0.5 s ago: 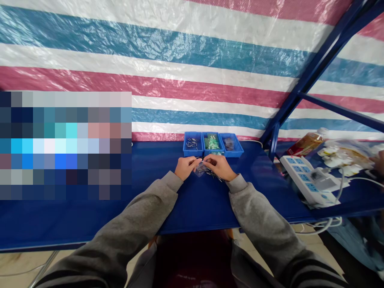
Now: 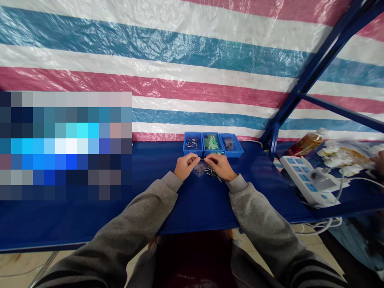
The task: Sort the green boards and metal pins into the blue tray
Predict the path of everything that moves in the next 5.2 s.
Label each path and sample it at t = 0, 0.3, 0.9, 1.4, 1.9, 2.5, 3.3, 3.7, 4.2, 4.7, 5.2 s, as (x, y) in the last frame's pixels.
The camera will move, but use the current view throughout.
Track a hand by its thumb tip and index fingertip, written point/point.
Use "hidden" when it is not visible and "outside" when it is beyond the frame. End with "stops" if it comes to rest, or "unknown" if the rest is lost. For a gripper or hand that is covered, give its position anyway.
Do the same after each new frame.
small metal pin: (202, 159) (201, 158) (202, 158) (200, 157) (202, 156) (201, 158) (197, 151) hidden hidden hidden hidden
small clear plastic bag: (199, 168) (199, 168) (199, 168) (199, 168) (199, 168) (199, 168) (199, 168) (200, 167) (201, 163) (203, 163) (202, 160)
left hand: (200, 158)/(199, 161) (199, 157)/(197, 164) (198, 156)/(199, 156) (197, 155)/(198, 154) (198, 157)/(201, 154) (200, 158)/(200, 159) (197, 151)/(195, 159) (198, 170)/(198, 166) (199, 161)/(201, 161) (204, 163)/(202, 163) (202, 161)/(200, 151)
right hand: (204, 159)/(205, 163) (203, 160)/(204, 161) (205, 157)/(203, 161) (207, 156)/(204, 159) (207, 156)/(205, 158) (204, 159)/(205, 162) (209, 157)/(207, 159) (206, 163)/(206, 163) (203, 162)/(202, 156) (203, 160)/(204, 163) (203, 160)/(207, 165)

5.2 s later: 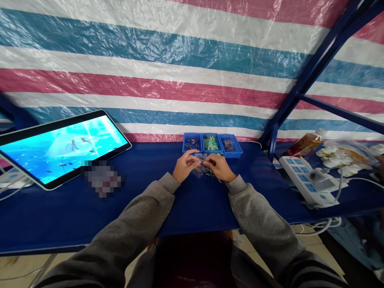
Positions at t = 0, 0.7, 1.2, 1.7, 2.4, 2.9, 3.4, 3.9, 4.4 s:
small clear plastic bag: (202, 161) (203, 162) (202, 161) (202, 159) (202, 160) (201, 159) (202, 158) (201, 146) (224, 142)
left hand: (202, 162)/(199, 152) (201, 161)/(201, 154) (201, 162)/(200, 156) (198, 157)/(201, 158) (200, 158)/(199, 160) (199, 157)/(197, 163) (201, 161)/(199, 157) (199, 146)/(198, 147) (192, 155)/(192, 155)
right hand: (202, 161)/(207, 166) (207, 158)/(205, 160) (206, 159)/(206, 160) (207, 157)/(205, 159) (205, 158)/(204, 160) (203, 163)/(200, 158) (207, 158)/(203, 153) (210, 153)/(208, 151) (225, 145)/(225, 146)

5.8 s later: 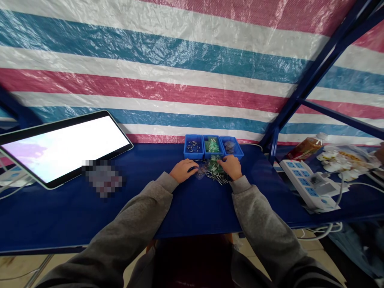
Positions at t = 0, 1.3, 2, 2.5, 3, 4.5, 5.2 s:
green board in clear sleeve: (218, 162) (207, 164) (201, 164) stops
left hand: (198, 169)/(198, 168) (203, 172)/(206, 163) (198, 159)/(198, 159) (199, 159)/(198, 156) (201, 162)/(199, 163) (198, 157)/(202, 160) (200, 158)/(197, 164)
right hand: (218, 160)/(221, 162) (209, 161)/(212, 164) (203, 164)/(207, 168) (209, 161)/(205, 152) (206, 162)/(205, 162) stops

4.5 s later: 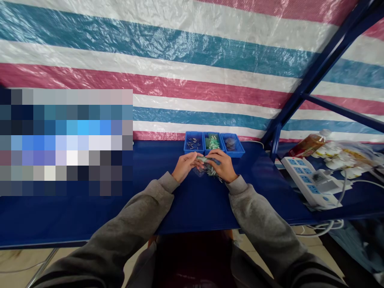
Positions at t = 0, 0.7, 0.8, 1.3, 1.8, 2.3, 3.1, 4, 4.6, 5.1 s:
green board in clear sleeve: (203, 159) (203, 159) (204, 157) (202, 160) (221, 138) (216, 140) (214, 142) hidden hidden hidden
small metal pin: hidden hidden hidden hidden hidden hidden (210, 167) (203, 159) stops
left hand: (198, 154)/(203, 157) (200, 155)/(197, 161) (203, 159)/(200, 158) (200, 156)/(201, 156) (200, 157)/(200, 158) (198, 157)/(199, 158) (203, 170)/(201, 171) (201, 160)/(200, 161) stops
right hand: (206, 160)/(204, 159) (206, 159)/(206, 156) (208, 157)/(207, 152) (205, 160)/(204, 161) (226, 136)/(225, 137) (221, 137)/(221, 139) (214, 174)/(211, 168) (206, 156)/(207, 163) stops

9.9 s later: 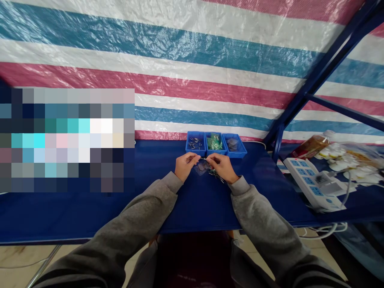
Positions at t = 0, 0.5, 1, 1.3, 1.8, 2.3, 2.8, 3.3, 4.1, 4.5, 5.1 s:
small metal pin: (203, 158) (206, 158) (204, 157) (204, 157) (205, 159) (204, 158) (202, 157) (203, 159) (195, 146) (196, 145) hidden
left hand: (201, 156)/(199, 159) (205, 160)/(203, 159) (202, 159)/(203, 160) (201, 158)/(203, 155) (203, 159)/(201, 161) (204, 159)/(203, 158) (201, 157)/(200, 158) (202, 157)/(202, 158) (197, 146)/(196, 146) (195, 149)/(197, 147) (204, 170)/(206, 170)
right hand: (206, 158)/(207, 163) (208, 156)/(208, 160) (210, 154)/(208, 159) (208, 157)/(207, 158) (208, 157)/(209, 164) (207, 158)/(208, 161) (209, 155)/(208, 158) (206, 158)/(205, 159) (210, 155)/(208, 160) (212, 154)/(211, 159) (214, 183)/(217, 178)

